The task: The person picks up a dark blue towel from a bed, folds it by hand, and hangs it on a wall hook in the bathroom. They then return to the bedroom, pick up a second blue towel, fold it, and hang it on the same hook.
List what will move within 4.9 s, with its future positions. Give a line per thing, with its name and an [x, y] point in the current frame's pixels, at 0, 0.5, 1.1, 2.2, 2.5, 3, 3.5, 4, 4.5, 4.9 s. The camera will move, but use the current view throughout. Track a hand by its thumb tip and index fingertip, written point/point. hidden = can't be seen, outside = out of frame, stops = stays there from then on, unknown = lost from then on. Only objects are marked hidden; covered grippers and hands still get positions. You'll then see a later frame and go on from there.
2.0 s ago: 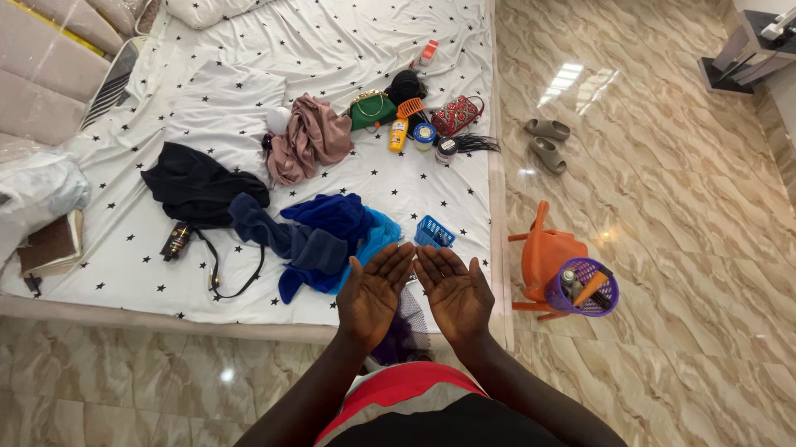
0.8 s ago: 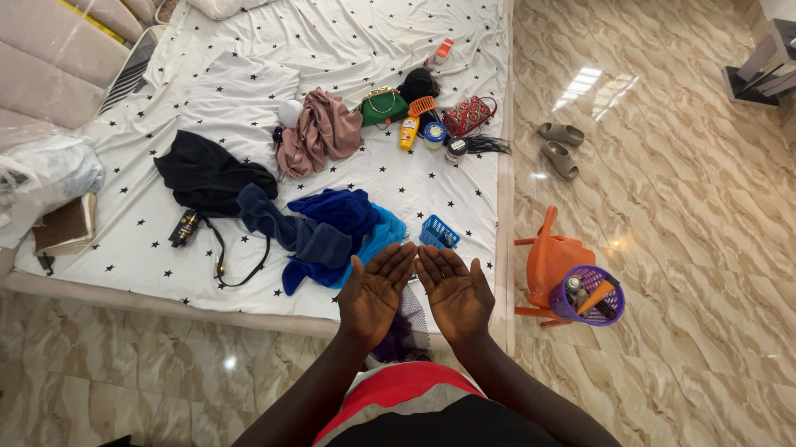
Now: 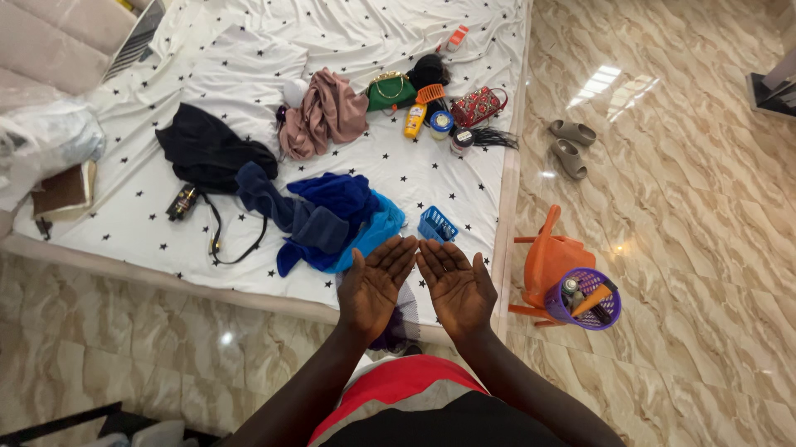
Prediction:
dark navy blue towel: [294, 211] [294, 211] [294, 211] [350, 248] [374, 244] [385, 282] [412, 296] [404, 311] [387, 296] [392, 304]
left hand: [352, 249]/[399, 239] [402, 401]/[420, 389] [328, 289]/[329, 288] [381, 248]/[381, 247] [382, 242]/[382, 236] [384, 252]/[390, 241] [404, 264]/[397, 262] [393, 282]/[391, 269] [368, 254]/[360, 251] [384, 296]/[381, 284]
right hand: [483, 253]/[448, 245] [468, 240]/[437, 243] [396, 329]/[396, 312] [380, 254]/[377, 253] [376, 229]/[358, 225] [404, 259]/[408, 227] [412, 270]/[413, 271] [407, 287]/[408, 289] [401, 303]/[412, 293] [397, 300]/[405, 292]

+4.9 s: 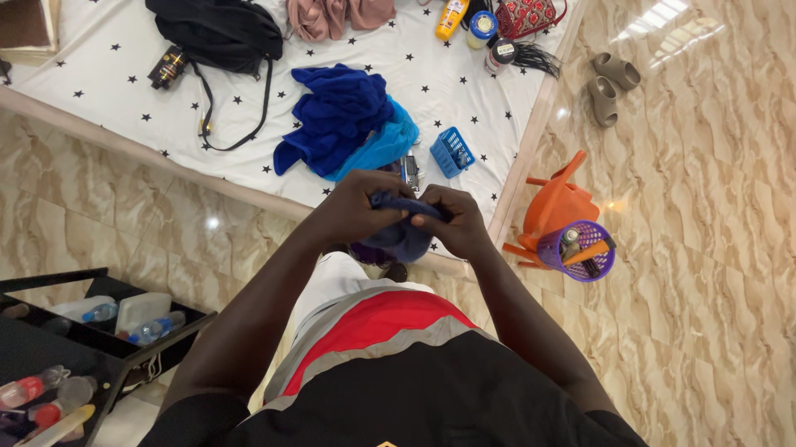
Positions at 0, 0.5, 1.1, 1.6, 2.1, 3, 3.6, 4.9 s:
dark navy blue towel: [400, 223] [406, 252] [399, 225] [409, 243] [409, 218] [421, 215] [416, 215] [425, 229]
left hand: [405, 217]/[403, 204] [415, 233]/[409, 202] [397, 198]/[388, 190] [404, 223]/[400, 211] [376, 194]/[372, 170] [392, 196]/[372, 191] [417, 192]/[413, 191] [423, 183]/[410, 183]
right hand: [414, 223]/[423, 216] [426, 210]/[424, 208] [423, 230]/[418, 231] [411, 218]/[413, 214] [441, 222]/[442, 220] [450, 208]/[454, 203] [431, 214]/[439, 207] [438, 199]/[435, 201]

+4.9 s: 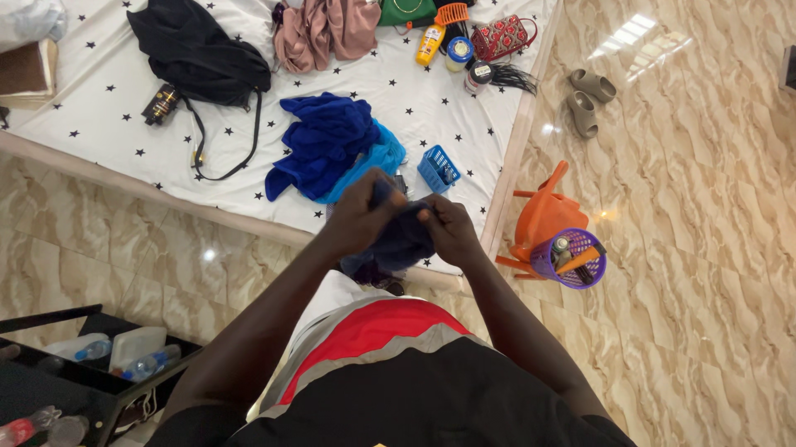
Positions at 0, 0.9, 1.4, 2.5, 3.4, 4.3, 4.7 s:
dark navy blue towel: [400, 236] [416, 231] [386, 210] [328, 180] [305, 182] [319, 196] [319, 184]
left hand: [402, 196]/[390, 197] [403, 235]/[397, 203] [365, 177]/[354, 162] [332, 178]/[329, 156] [288, 162]/[290, 123] [304, 178]/[299, 155] [312, 143]/[302, 126]
right hand: [420, 212]/[417, 214] [428, 217]/[427, 211] [418, 220]/[425, 214] [371, 170]/[371, 169] [330, 182]/[335, 178] [344, 192]/[347, 189] [342, 197]/[347, 195]

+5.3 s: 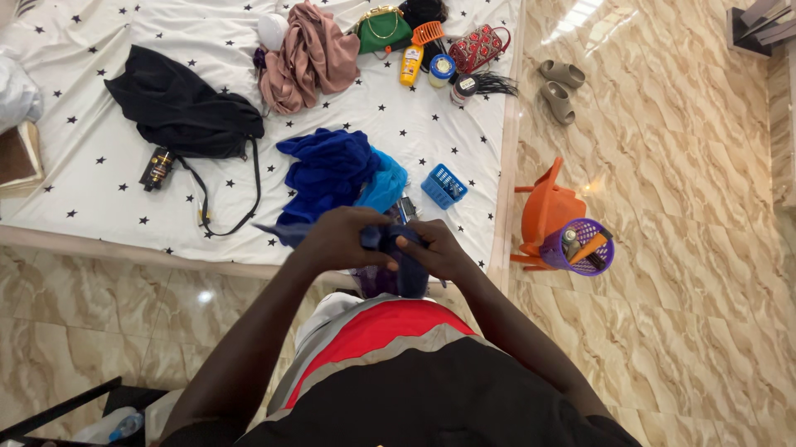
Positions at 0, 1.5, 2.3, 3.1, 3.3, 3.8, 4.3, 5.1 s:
dark navy blue towel: [400, 252] [409, 248] [373, 239] [365, 347] [380, 380] outside outside outside
left hand: [395, 266]/[390, 227] [399, 251]/[394, 243] [356, 219]/[359, 217] [342, 368]/[339, 361] [374, 409]/[347, 418] outside outside outside
right hand: [399, 242]/[396, 244] [445, 229]/[436, 227] [421, 224]/[414, 225] [392, 301]/[379, 305] [382, 337]/[372, 346] outside outside outside

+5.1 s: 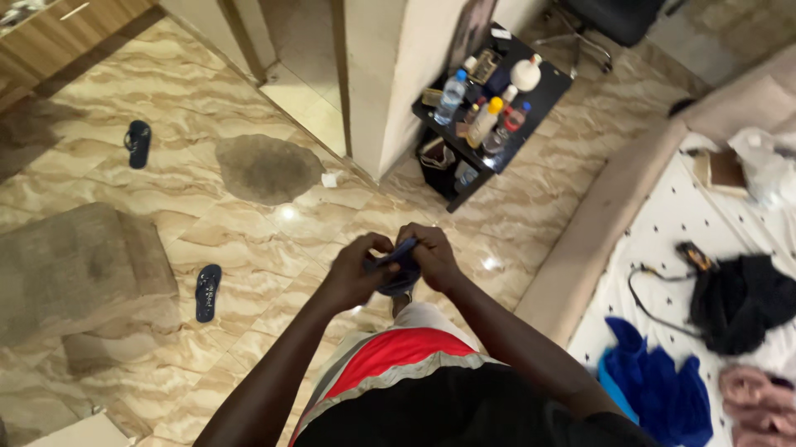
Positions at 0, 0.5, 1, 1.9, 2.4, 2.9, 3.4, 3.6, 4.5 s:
dark navy blue towel: [398, 266] [371, 183] [321, 133] [187, 37] [154, 1] outside outside outside outside
left hand: [390, 264]/[386, 249] [353, 148]/[359, 163] [306, 119]/[315, 139] [156, 11]/[164, 12] outside outside outside outside outside
right hand: [415, 249]/[403, 247] [436, 115]/[433, 114] unknown

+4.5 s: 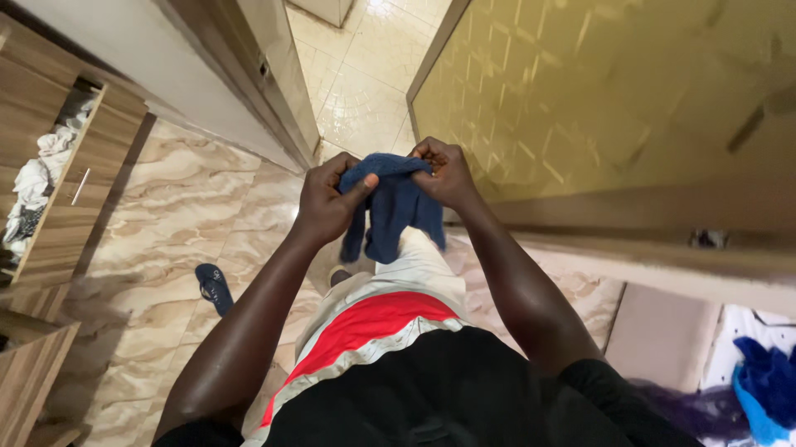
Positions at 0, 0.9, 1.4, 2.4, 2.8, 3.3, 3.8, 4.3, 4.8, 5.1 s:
dark navy blue towel: [392, 202] outside outside outside outside outside outside outside outside outside
left hand: [376, 179]/[365, 181] outside outside outside outside outside outside outside outside outside
right hand: [414, 171]/[412, 163] outside outside outside outside outside outside outside outside outside

